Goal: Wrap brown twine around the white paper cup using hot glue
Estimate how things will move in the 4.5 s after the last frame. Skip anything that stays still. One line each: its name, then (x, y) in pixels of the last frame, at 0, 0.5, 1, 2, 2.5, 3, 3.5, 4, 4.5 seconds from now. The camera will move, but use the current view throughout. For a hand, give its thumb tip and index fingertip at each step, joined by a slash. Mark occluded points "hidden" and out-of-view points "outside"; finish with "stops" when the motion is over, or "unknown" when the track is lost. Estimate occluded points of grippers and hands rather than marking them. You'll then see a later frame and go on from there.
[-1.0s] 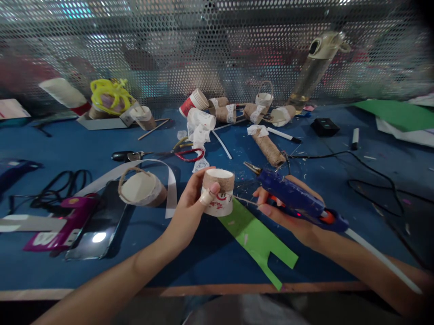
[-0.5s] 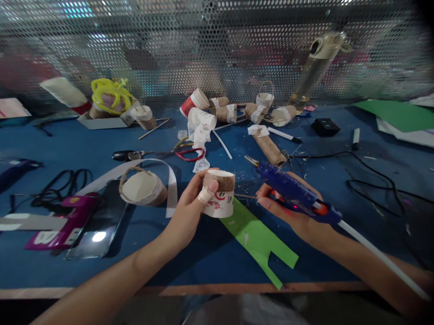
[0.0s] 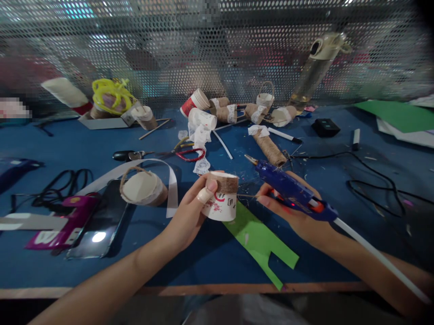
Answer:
white paper cup partly wrapped in twine: (222, 196) (222, 197) (225, 201) (230, 207) (232, 207) (228, 202) (220, 205) (216, 198) (213, 193)
blue hot glue gun: (293, 190) (288, 191) (283, 188) (277, 189) (277, 189) (278, 191) (282, 174) (301, 169) (297, 192)
left hand: (217, 181)/(224, 176) (217, 180)/(225, 177) (219, 183)/(229, 179) (222, 189)/(235, 184) (225, 189)/(236, 184) (226, 187)/(236, 186) (208, 189)/(230, 176) (202, 178)/(225, 174) (204, 174)/(219, 173)
right hand: (257, 197)/(266, 196) (257, 199)/(265, 199) (253, 197)/(261, 199) (253, 204)/(262, 196) (250, 203)/(261, 194) (247, 202)/(258, 197) (262, 179)/(266, 178) (269, 173)/(278, 176) (269, 190)/(278, 190)

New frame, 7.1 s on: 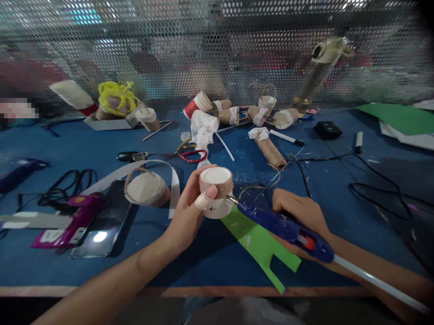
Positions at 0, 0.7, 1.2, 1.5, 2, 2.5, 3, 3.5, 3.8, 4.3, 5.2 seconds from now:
blue hot glue gun: (283, 227) (284, 227) (283, 223) (284, 226) (284, 222) (284, 227) (285, 223) (284, 226) (285, 225) (290, 208) (294, 197)
strand of brown twine: (252, 187) (252, 187) (252, 187) (252, 187) (252, 187) (252, 187) (252, 187) (252, 187) (252, 187) (252, 187) (247, 202)
left hand: (214, 185)/(215, 170) (212, 184)/(217, 169) (209, 185)/(218, 167) (210, 182)/(217, 168) (203, 178)/(219, 175) (206, 179)/(221, 172) (201, 174)/(218, 169) (206, 178)/(220, 170) (202, 176)/(219, 173) (202, 176)/(216, 171) (215, 179)/(219, 173)
right hand: (271, 222)/(285, 223) (274, 223)/(288, 224) (273, 221)/(288, 221) (273, 223)/(289, 224) (274, 218)/(288, 220) (276, 224)/(288, 224) (275, 219)/(289, 220) (273, 223)/(288, 224) (275, 221)/(289, 223) (271, 209)/(287, 216) (257, 210)/(267, 198)

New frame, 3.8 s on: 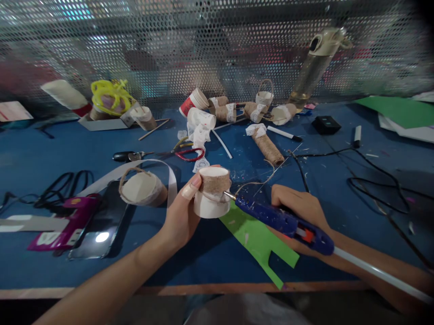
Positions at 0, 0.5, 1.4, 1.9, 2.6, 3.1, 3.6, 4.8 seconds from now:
white paper cup partly wrapped in twine: (213, 191) (213, 191) (218, 190) (217, 190) (217, 192) (220, 194) (223, 198) (229, 204)
blue hot glue gun: (283, 222) (288, 204) (291, 193) (292, 188) (292, 174) (286, 174) (283, 175) (280, 181)
strand of brown twine: (252, 182) (252, 182) (243, 200) (244, 196) (245, 190) (246, 190) (247, 192) (250, 196)
left hand: (198, 175)/(216, 171) (197, 174)/(213, 169) (211, 177)/(216, 171) (214, 178)/(212, 171) (221, 183)/(214, 171) (222, 186)/(217, 174) (222, 186)/(222, 176) (225, 191)/(230, 180)
right hand: (273, 218)/(287, 219) (268, 206)/(284, 212) (255, 208)/(265, 195) (257, 198)/(268, 192) (261, 186)/(266, 191) (258, 183)/(265, 189) (256, 186)/(264, 190) (250, 194)/(261, 191)

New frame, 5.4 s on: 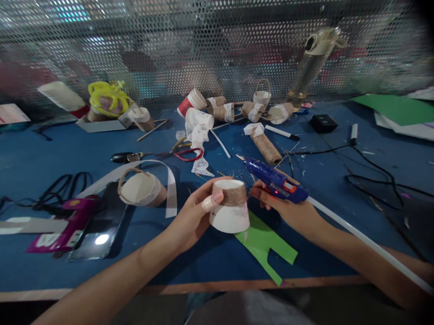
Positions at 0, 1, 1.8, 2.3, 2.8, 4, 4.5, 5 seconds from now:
white paper cup partly wrapped in twine: (229, 206) (229, 205) (230, 209) (231, 206) (218, 203) (212, 189) stops
blue hot glue gun: (275, 181) (281, 184) (272, 196) (275, 197) (281, 183) (291, 218) (285, 223) (281, 221)
strand of brown twine: (249, 197) (249, 199) hidden hidden (245, 193) (256, 190) stops
left hand: (224, 192)/(231, 182) (217, 182)/(236, 185) (222, 185)/(234, 186) (228, 192)/(236, 188) (200, 185)/(224, 176) (196, 177)/(213, 166) (203, 182)/(211, 167) (209, 183)/(207, 167)
right hand: (246, 196)/(262, 190) (250, 193)/(260, 193) (250, 215)/(252, 191) (250, 212)/(255, 186) (259, 193)/(265, 184) (265, 219)/(276, 219) (268, 220)/(280, 219) (272, 223)/(281, 217)

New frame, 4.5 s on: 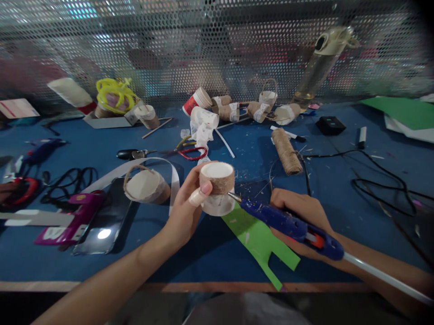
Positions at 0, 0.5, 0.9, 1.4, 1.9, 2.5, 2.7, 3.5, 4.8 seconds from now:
blue hot glue gun: (290, 226) (286, 223) (286, 222) (287, 222) (287, 227) (288, 223) (288, 226) (287, 221) (288, 213)
left hand: (209, 181)/(216, 166) (214, 182)/(212, 166) (213, 182)/(210, 166) (207, 179)/(213, 166) (207, 178)/(218, 166) (204, 178)/(220, 168) (203, 179)/(216, 165) (202, 172)/(219, 170) (200, 169)/(213, 171)

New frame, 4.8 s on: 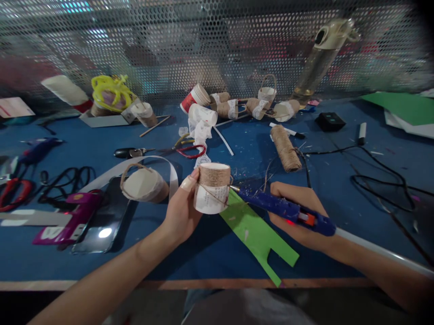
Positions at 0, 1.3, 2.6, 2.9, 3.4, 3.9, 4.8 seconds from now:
white paper cup partly wrapped in twine: (212, 188) (217, 190) (224, 188) (226, 191) (229, 195) (230, 197) (234, 201)
blue hot glue gun: (286, 210) (294, 202) (295, 194) (292, 188) (288, 181) stops
strand of brown twine: (260, 187) (260, 187) (249, 197) (250, 197) (251, 196) (252, 196) (254, 199)
left hand: (198, 167)/(211, 169) (203, 168)/(218, 170) (224, 183)/(220, 168) (225, 183)/(225, 172) (227, 185)/(229, 175) (228, 187)/(230, 176) (228, 190)/(233, 179)
right hand: (270, 214)/(287, 215) (270, 206)/(283, 210) (258, 202)/(265, 199) (255, 199)/(265, 199) (257, 198)/(266, 200) (257, 195)/(264, 203) (255, 201)/(269, 197)

